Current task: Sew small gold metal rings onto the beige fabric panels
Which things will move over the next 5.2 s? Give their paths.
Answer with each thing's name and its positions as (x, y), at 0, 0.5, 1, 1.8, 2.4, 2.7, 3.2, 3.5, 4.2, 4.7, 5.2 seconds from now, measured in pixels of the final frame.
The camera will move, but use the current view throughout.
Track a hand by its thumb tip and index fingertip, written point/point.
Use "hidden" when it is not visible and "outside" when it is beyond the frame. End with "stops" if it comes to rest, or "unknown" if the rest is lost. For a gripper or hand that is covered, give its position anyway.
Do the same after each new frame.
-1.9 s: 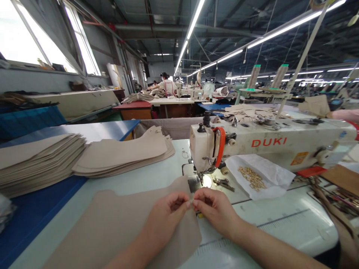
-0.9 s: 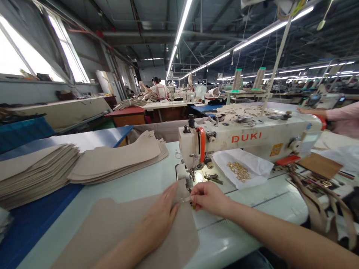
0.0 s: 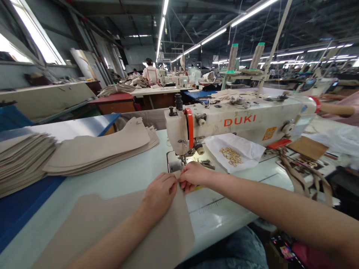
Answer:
beige fabric panel: (118, 228) (121, 224) (123, 221) (125, 214) (124, 216) (123, 216) (120, 222) (128, 213) (141, 191) (139, 191) (136, 205)
left hand: (175, 183)/(178, 189) (175, 181)/(179, 186) (175, 182)/(179, 186) (176, 180)/(179, 184) (178, 179)/(180, 183) (178, 180)/(180, 185) (175, 182)/(181, 183) (179, 177)/(184, 178) (182, 166)/(186, 167) (183, 165)/(186, 167) (182, 170)/(186, 168)
right hand: (179, 181)/(181, 184) (185, 189)/(184, 190) (194, 207)/(193, 205) (181, 206)/(183, 206) (181, 205)/(184, 205) (181, 199)/(182, 199) (182, 194)/(183, 194) (184, 189)/(186, 188) (188, 177)/(188, 176) (188, 177)/(188, 176) (189, 181)/(188, 180)

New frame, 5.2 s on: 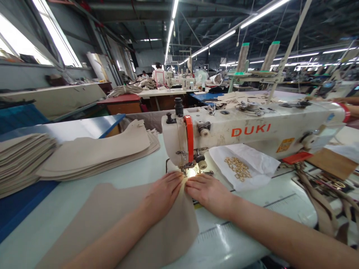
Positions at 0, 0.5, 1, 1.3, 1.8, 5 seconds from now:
beige fabric panel: (126, 223) (128, 217) (132, 211) (132, 210) (130, 212) (95, 150)
left hand: (181, 183)/(186, 179) (181, 187)/(187, 181) (182, 184)/(186, 177) (182, 183)/(185, 177) (183, 181)/(186, 176) outside/(92, 258)

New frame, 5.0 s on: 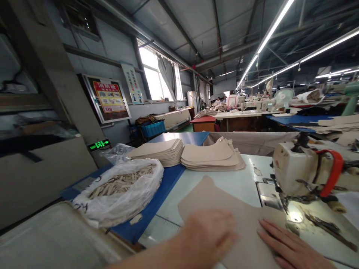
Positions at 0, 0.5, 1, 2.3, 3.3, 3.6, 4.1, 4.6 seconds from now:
beige fabric panel: (236, 220) (229, 225) (223, 229) (211, 207) stops
small beige fabric strip: hidden hidden (148, 170) hidden (290, 221) (282, 213) (285, 213) (280, 214)
small gold metal ring: hidden hidden hidden hidden (297, 222) (286, 213) (288, 212) (282, 214)
left hand: (230, 227)/(229, 218) (132, 185)/(129, 189) (153, 175)/(154, 176) (282, 217)/(272, 215) (290, 223)/(284, 226) (282, 216)/(276, 218) (291, 215)/(279, 218) (287, 217)/(280, 221)

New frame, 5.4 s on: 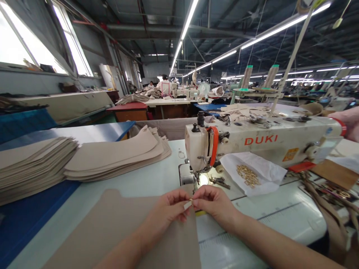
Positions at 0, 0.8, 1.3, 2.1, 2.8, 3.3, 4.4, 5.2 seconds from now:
beige fabric panel: (123, 230) (123, 230) (123, 230) (123, 230) (123, 230) (126, 239) (126, 244) (126, 238)
small gold metal ring: (191, 200) (188, 205) (188, 205) (187, 203) (189, 204) (184, 201) hidden hidden
left hand: (195, 202)/(190, 205) (187, 209)/(186, 209) (190, 207)/(184, 209) (190, 204)/(182, 205) (187, 203)/(186, 202) (183, 218)/(182, 195) (189, 201)/(192, 207) (192, 199)/(194, 205)
right hand: (192, 203)/(195, 202) (193, 220)/(190, 213) (194, 206)/(195, 210) (194, 205)/(195, 202) (199, 205)/(198, 210) (192, 203)/(194, 205) (209, 233)/(207, 233) (197, 231)/(197, 231)

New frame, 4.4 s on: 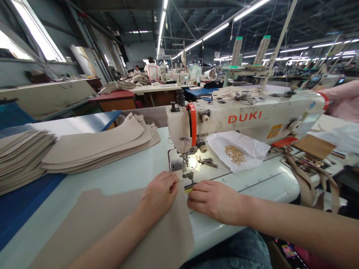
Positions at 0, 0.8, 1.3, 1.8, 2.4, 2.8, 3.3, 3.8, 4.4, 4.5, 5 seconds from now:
beige fabric panel: (118, 226) (120, 217) (125, 212) (125, 212) (119, 218) (125, 213) (139, 192) (141, 187) (139, 193) (138, 197) (138, 196)
left hand: (175, 182)/(179, 188) (177, 180)/(180, 185) (178, 179)/(180, 184) (178, 179)/(181, 183) (177, 181)/(182, 184) (181, 177)/(185, 178) (184, 166)/(188, 166) (185, 164)/(188, 164) (184, 167)/(188, 166) (184, 169)/(188, 166) (184, 170)/(187, 167)
right hand: (194, 208)/(193, 208) (183, 207)/(184, 207) (183, 205)/(185, 207) (183, 205)/(185, 206) (184, 195)/(183, 193) (187, 189)/(188, 188) (191, 176)/(190, 175) (191, 174)/(190, 173) (191, 176)/(190, 174) (191, 179)/(190, 178) (191, 181)/(191, 181)

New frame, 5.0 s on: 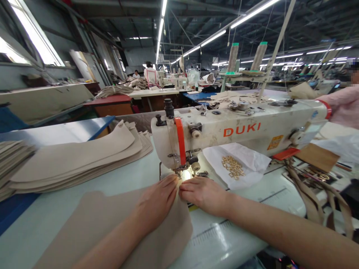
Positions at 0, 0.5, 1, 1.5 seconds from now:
beige fabric panel: (118, 226) (122, 216) (125, 215) (122, 219)

